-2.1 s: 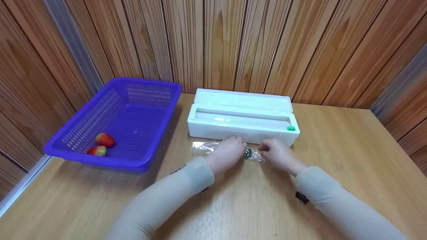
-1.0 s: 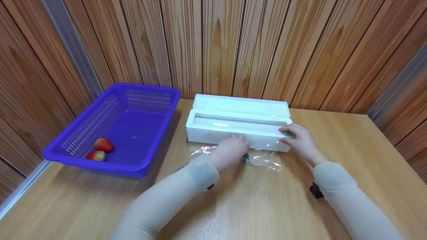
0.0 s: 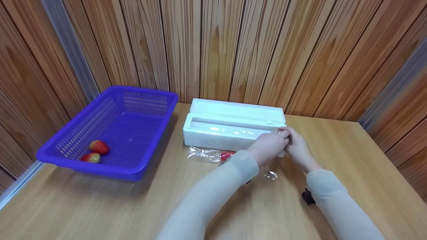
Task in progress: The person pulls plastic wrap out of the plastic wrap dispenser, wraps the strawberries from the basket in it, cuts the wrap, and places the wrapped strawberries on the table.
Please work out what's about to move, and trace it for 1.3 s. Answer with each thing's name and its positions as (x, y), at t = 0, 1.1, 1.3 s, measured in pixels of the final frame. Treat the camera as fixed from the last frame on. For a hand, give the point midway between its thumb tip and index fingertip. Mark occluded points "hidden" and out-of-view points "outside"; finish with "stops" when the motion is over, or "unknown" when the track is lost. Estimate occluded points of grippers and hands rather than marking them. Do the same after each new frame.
clear plastic wrap sheet: (217, 154) (240, 154) hidden
left hand: (285, 145) (244, 131) unknown

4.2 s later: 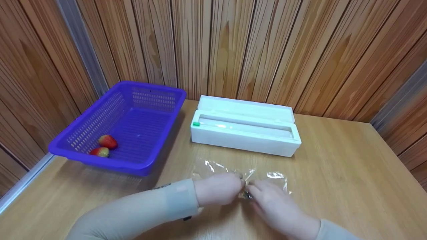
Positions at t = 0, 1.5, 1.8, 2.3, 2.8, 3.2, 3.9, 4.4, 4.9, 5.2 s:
red strawberry with green leaves: (245, 193) (242, 180) (250, 164) (256, 143) (249, 142) (253, 142) (259, 150) (259, 152) (272, 149) (285, 146)
clear plastic wrap sheet: (245, 180) (242, 177) (246, 164) (254, 143) (249, 142) (254, 141) (259, 149) (259, 152) (272, 149) (285, 146)
left hand: (242, 191) (245, 177) (241, 162) (253, 144) (256, 143) (260, 142) (267, 151) (267, 148) (278, 150) (294, 146)
right hand: (252, 195) (246, 180) (253, 166) (258, 146) (258, 147) (267, 141) (270, 141) (269, 146) (287, 141) (301, 142)

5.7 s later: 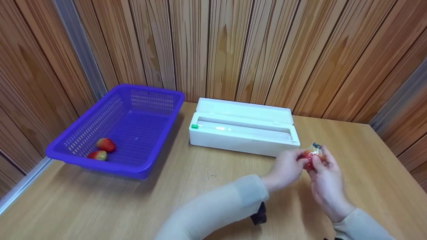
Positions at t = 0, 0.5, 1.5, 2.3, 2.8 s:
red strawberry with green leaves: (311, 158) (324, 158) (319, 156) (317, 156) hidden
clear plastic wrap sheet: (311, 158) (324, 158) (319, 155) (317, 155) hidden
left hand: (315, 155) (325, 158) (328, 155) (321, 159) (300, 153)
right hand: (323, 148) (333, 150) (320, 151) (320, 153) unknown

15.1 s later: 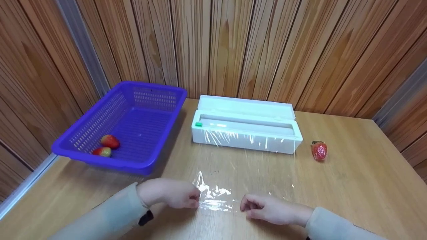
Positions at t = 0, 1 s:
left hand: (200, 204) (130, 124)

